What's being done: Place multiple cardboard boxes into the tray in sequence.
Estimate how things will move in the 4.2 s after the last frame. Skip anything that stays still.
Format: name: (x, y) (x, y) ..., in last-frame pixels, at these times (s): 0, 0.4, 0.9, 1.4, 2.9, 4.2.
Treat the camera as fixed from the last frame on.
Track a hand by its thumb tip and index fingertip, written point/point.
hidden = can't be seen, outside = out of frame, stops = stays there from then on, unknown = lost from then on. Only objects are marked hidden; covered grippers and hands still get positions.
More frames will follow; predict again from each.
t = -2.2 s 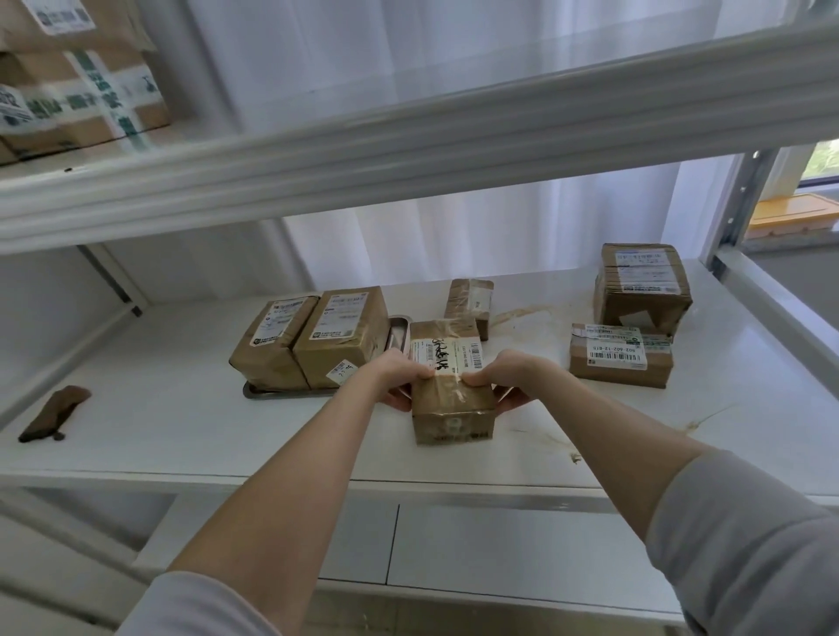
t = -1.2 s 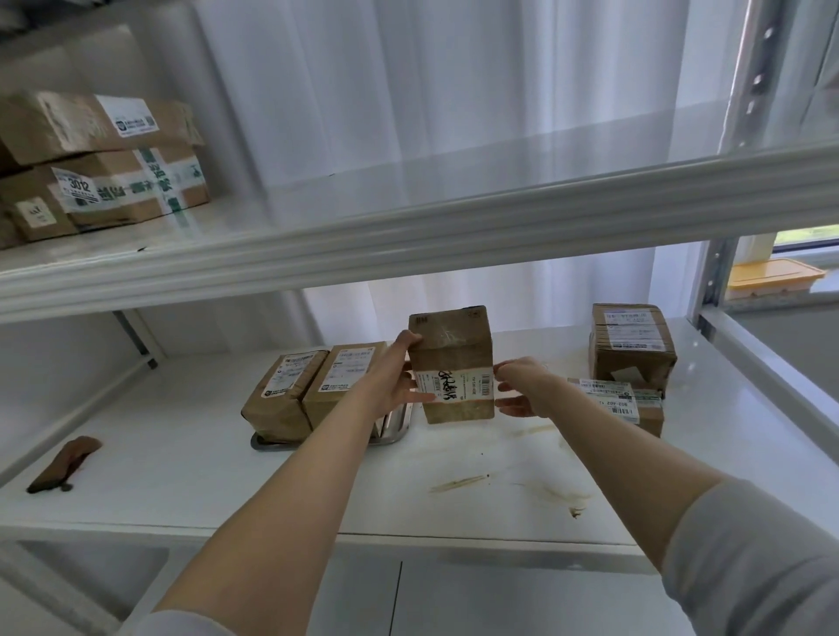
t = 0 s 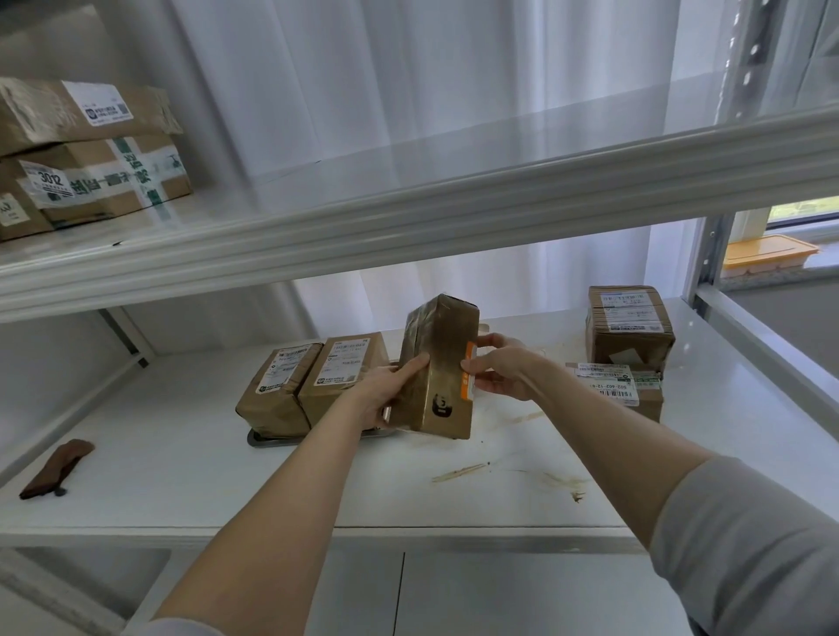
cardboard box with handwritten label and orange sticker: (437, 367) (437, 367) (447, 367) (449, 357) (448, 336) (315, 329)
left hand: (433, 355)/(420, 377) (435, 359)/(414, 365) (426, 368)/(424, 360) (454, 363)/(418, 347) (443, 332)/(423, 341) (265, 326)/(267, 337)
right hand: (459, 367)/(465, 347) (456, 348)/(459, 353) (469, 347)/(470, 355) (450, 341)/(470, 352) (463, 319)/(458, 339) (300, 318)/(320, 337)

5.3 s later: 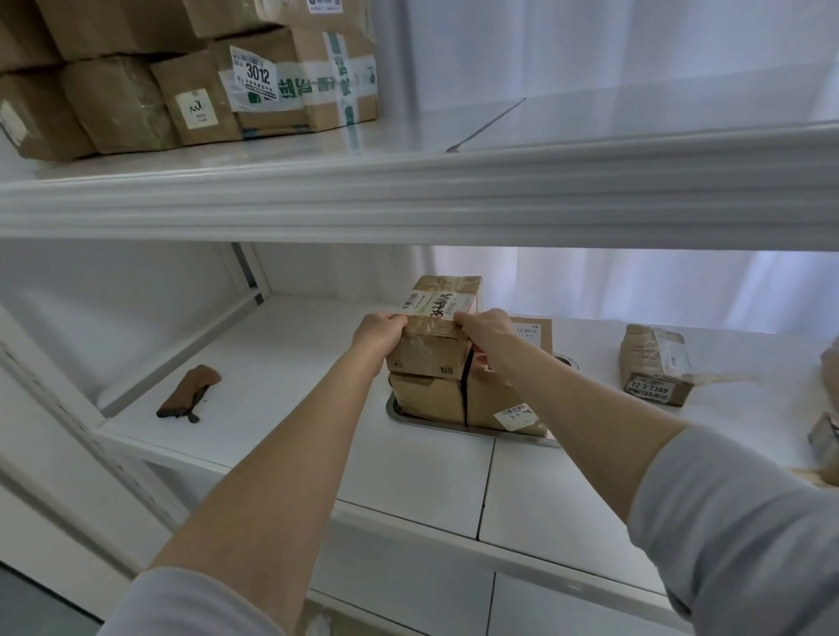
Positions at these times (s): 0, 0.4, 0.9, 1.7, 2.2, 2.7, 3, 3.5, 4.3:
cardboard box with handwritten label and orange sticker: (435, 325) (433, 325) (436, 324) (418, 324) stops
worn cardboard box with white shipping label and tilted sticker: (831, 371) (831, 371) (831, 371) (831, 371) (831, 371) (831, 371) (831, 371) (819, 376) (677, 365)
left hand: (402, 317)/(406, 316) (404, 320)/(406, 316) (408, 307)/(386, 308) (630, 324)/(612, 303) outside/(814, 356) outside outside outside (823, 351)/(742, 328)
right hand: (453, 313)/(463, 329) (450, 315)/(461, 331) (461, 312)/(471, 330) (659, 304)/(670, 312) outside outside outside outside outside

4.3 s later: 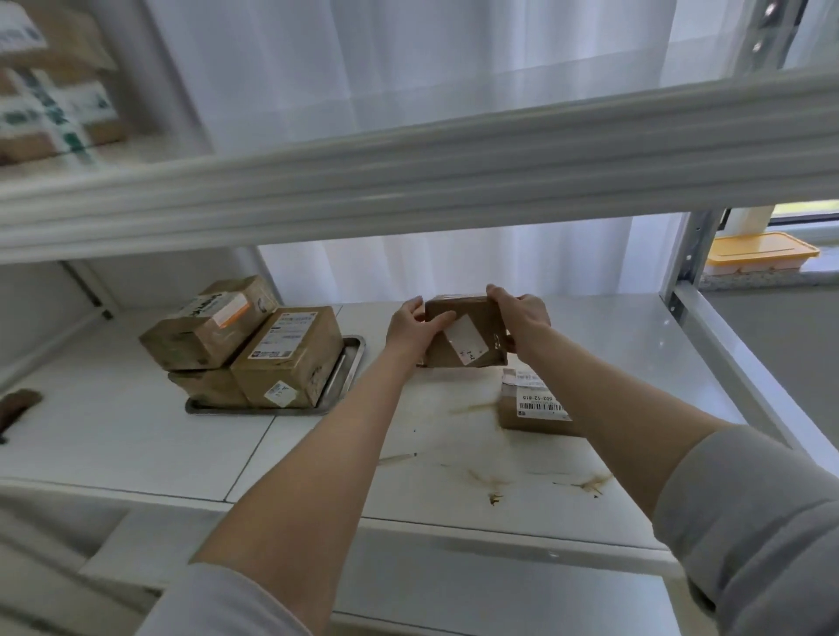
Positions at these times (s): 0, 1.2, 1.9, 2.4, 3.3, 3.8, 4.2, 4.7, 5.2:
worn cardboard box with white shipping label and tilted sticker: (463, 332) (427, 373) (392, 375) (388, 357) (394, 349) (398, 359) (403, 367) (400, 358) (396, 357)
left hand: (453, 309)/(425, 297) (390, 380)/(389, 372) (388, 355)/(366, 371) (353, 354)/(353, 357) (365, 340)/(359, 328) (334, 314)/(337, 320) (331, 317)/(346, 333) (379, 339)/(346, 322) (361, 336)/(354, 333)
right hand: (487, 284)/(495, 309) (429, 381)/(430, 373) (388, 344)/(392, 346) (389, 343)/(416, 357) (398, 364)/(397, 334) (374, 344)/(389, 328) (366, 341)/(407, 329) (373, 322)/(400, 334) (402, 341)/(410, 336)

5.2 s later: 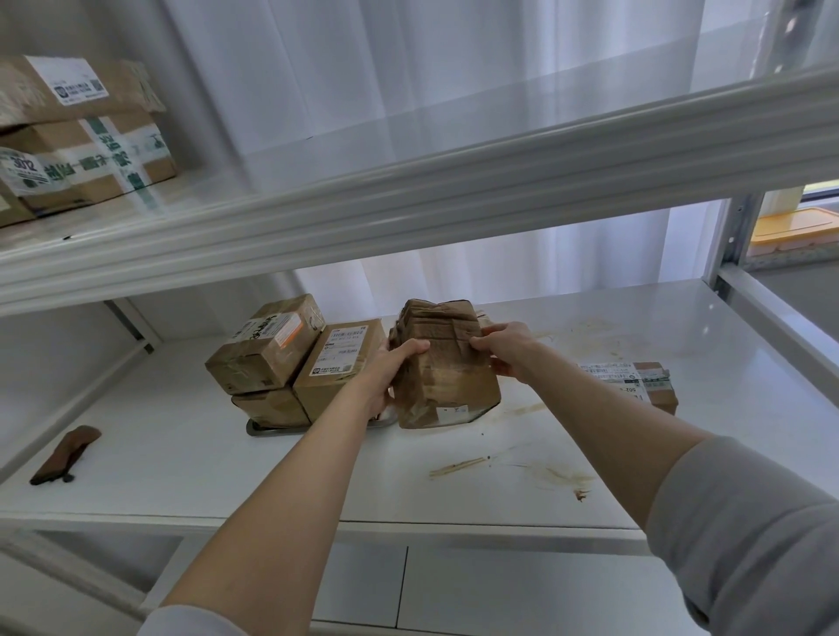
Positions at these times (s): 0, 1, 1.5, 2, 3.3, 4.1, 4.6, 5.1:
worn cardboard box with white shipping label and tilted sticker: (444, 365) (450, 373) (469, 391) (464, 390) (444, 364) (335, 317) (322, 327) (322, 331)
left hand: (430, 343)/(416, 341) (450, 352)/(427, 342) (446, 344)/(458, 335) (434, 352)/(431, 349) (422, 372)/(415, 364) (295, 308)/(298, 301) (281, 324)/(276, 311) (264, 324)/(269, 318)
right hand: (468, 345)/(473, 340) (433, 336)/(450, 342) (439, 331)/(484, 347) (454, 349)/(471, 363) (457, 374)/(456, 367) (334, 316)/(343, 312) (320, 320)/(334, 325) (315, 330)/(329, 331)

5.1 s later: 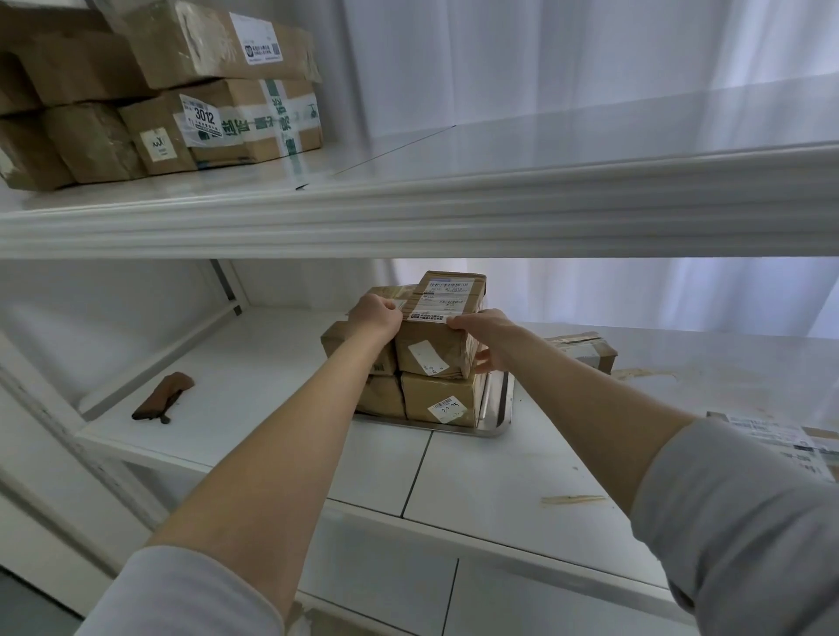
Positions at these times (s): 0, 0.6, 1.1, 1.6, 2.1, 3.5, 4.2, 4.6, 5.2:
flat cardboard box with barcode label and green-printed tape: (784, 446) (784, 446) (784, 446) (784, 446) (780, 460) (597, 382) (584, 380) (584, 379) (595, 376)
left hand: (393, 308)/(393, 302) (419, 275)/(414, 268) (553, 285)/(554, 322) (653, 373)/(641, 392) (740, 436)/(739, 441) (564, 368)/(546, 362) (551, 367)/(540, 354) (549, 368)/(539, 356) (551, 378)/(554, 354)
right hand: (447, 324)/(455, 327) (486, 306)/(487, 313) (587, 318)/(583, 343) (694, 379)/(684, 368) (816, 432)/(822, 440) (653, 394)/(647, 373) (638, 389)/(638, 371) (638, 387)/(634, 377) (643, 366)/(643, 376)

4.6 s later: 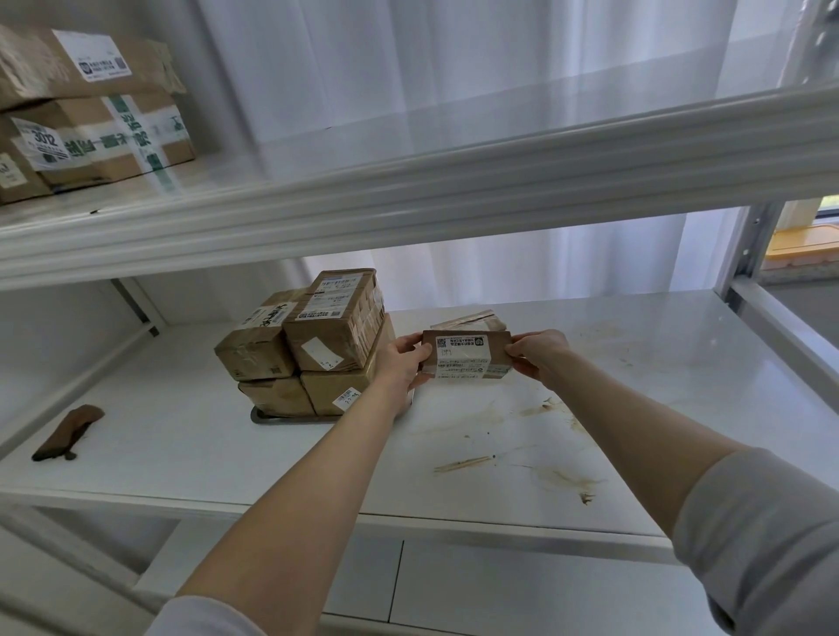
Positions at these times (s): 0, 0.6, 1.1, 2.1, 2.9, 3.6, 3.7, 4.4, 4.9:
flat cardboard box with barcode label and green-printed tape: (465, 354) (472, 351) (472, 342) (481, 352) (484, 341) (371, 278) (346, 280) (274, 295) (284, 286)
left hand: (429, 349)/(423, 339) (429, 358)/(431, 336) (437, 346)/(430, 342) (462, 354)/(447, 341) (471, 347)/(455, 341) (382, 268)/(365, 258) (356, 268)/(343, 264) (277, 294)/(249, 284) (277, 269)/(272, 291)
right hand: (506, 355)/(506, 346) (507, 336)/(511, 344) (510, 354)/(509, 346) (519, 365)/(514, 349) (485, 328)/(494, 341) (399, 256)/(393, 263) (373, 261)/(366, 261) (360, 274)/(359, 278) (377, 278)/(374, 278)

